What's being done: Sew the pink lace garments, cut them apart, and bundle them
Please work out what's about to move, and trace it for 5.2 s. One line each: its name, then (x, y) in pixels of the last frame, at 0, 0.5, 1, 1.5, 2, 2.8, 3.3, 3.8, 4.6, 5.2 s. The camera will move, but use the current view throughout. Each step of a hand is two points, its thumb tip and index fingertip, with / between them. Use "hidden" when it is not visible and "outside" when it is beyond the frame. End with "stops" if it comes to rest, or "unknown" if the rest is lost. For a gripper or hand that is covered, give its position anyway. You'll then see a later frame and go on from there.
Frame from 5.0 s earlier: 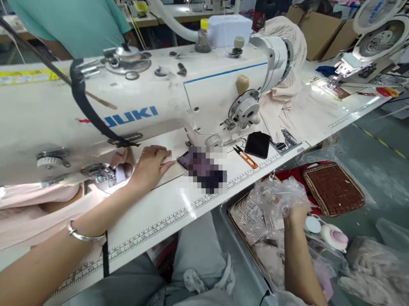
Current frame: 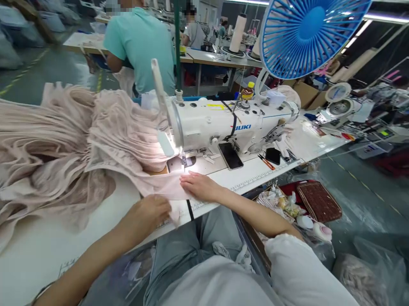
pink lace garment: (141, 180) (129, 177) (133, 184) (137, 181) (137, 180) (140, 184) (140, 180) (141, 178) (139, 181) (138, 179)
left hand: (166, 210)/(166, 218) (163, 189)/(177, 178) (171, 176)/(183, 170) (176, 180)/(190, 176) (183, 178)/(193, 173) (178, 179)/(189, 172) (178, 179)/(186, 171) (178, 179)/(187, 171) (181, 179)/(191, 171) (182, 177)/(189, 170)
right hand: (184, 191)/(179, 188) (205, 166)/(203, 161) (209, 165)/(209, 164) (200, 162)/(197, 159) (203, 166)/(201, 166) (196, 168)/(194, 171) (195, 166)/(195, 170) (201, 165)/(197, 167) (192, 169)/(193, 169) (191, 173)/(189, 167)

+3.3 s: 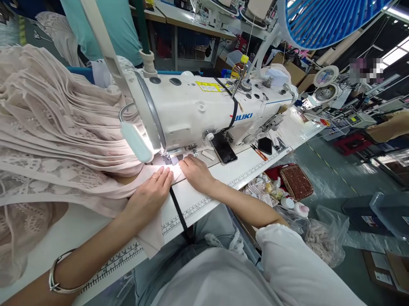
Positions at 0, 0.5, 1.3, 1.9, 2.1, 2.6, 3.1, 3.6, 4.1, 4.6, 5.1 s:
pink lace garment: (105, 194) (106, 191) (105, 193) (101, 191) (102, 192) (100, 191) (99, 191) (98, 192) (96, 191) (94, 192) (91, 193)
left hand: (161, 185)/(171, 172) (162, 185)/(172, 172) (165, 184)/(178, 171) (166, 181)/(175, 170) (167, 180)/(174, 171) (170, 179)/(177, 171) (169, 177)/(176, 167) (170, 177)/(175, 166) (168, 176)/(174, 165) (165, 176)/(171, 169) (155, 167)/(162, 166)
right hand: (183, 165)/(182, 169) (189, 162)/(184, 164) (178, 168)/(179, 167) (178, 174)/(174, 166) (176, 174)/(170, 167) (181, 165)/(171, 163) (185, 163)/(171, 161) (186, 163)/(170, 161) (185, 163)/(172, 162) (186, 163)/(172, 161) (176, 170)/(170, 165)

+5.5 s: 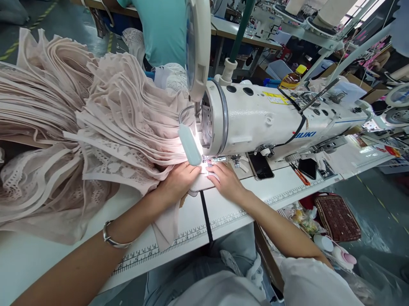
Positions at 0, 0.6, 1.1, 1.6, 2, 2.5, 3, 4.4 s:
left hand: (194, 174)/(198, 176) (194, 176)/(203, 170) (200, 178)/(205, 179) (201, 178)/(203, 179) (201, 179)/(204, 180) (198, 177)/(201, 178) (197, 176)/(201, 177) (191, 172)/(193, 175)
right hand: (208, 175)/(205, 171) (217, 171)/(208, 169) (210, 175)/(211, 176) (212, 171)/(211, 178) (217, 176)/(208, 175) (219, 175)/(207, 177) (217, 178)/(206, 176) (218, 169)/(208, 163)

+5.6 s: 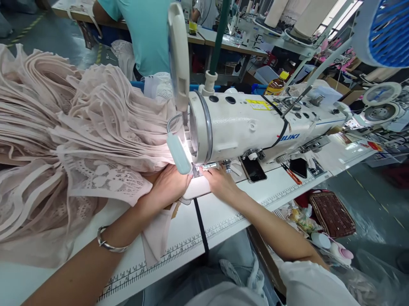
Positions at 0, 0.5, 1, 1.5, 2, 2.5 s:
pink lace garment: (128, 185) (129, 184) (129, 184) (127, 181) (121, 194) (137, 184)
left hand: (189, 173)/(188, 175) (189, 174)/(187, 175) (189, 174)/(188, 175) (185, 172)/(184, 173) (143, 229)/(168, 222) (180, 193)/(196, 186)
right hand: (211, 175)/(200, 170) (211, 177)/(198, 170) (211, 176)/(198, 171) (202, 175)/(198, 172) (214, 172)/(214, 168) (209, 183)/(213, 183)

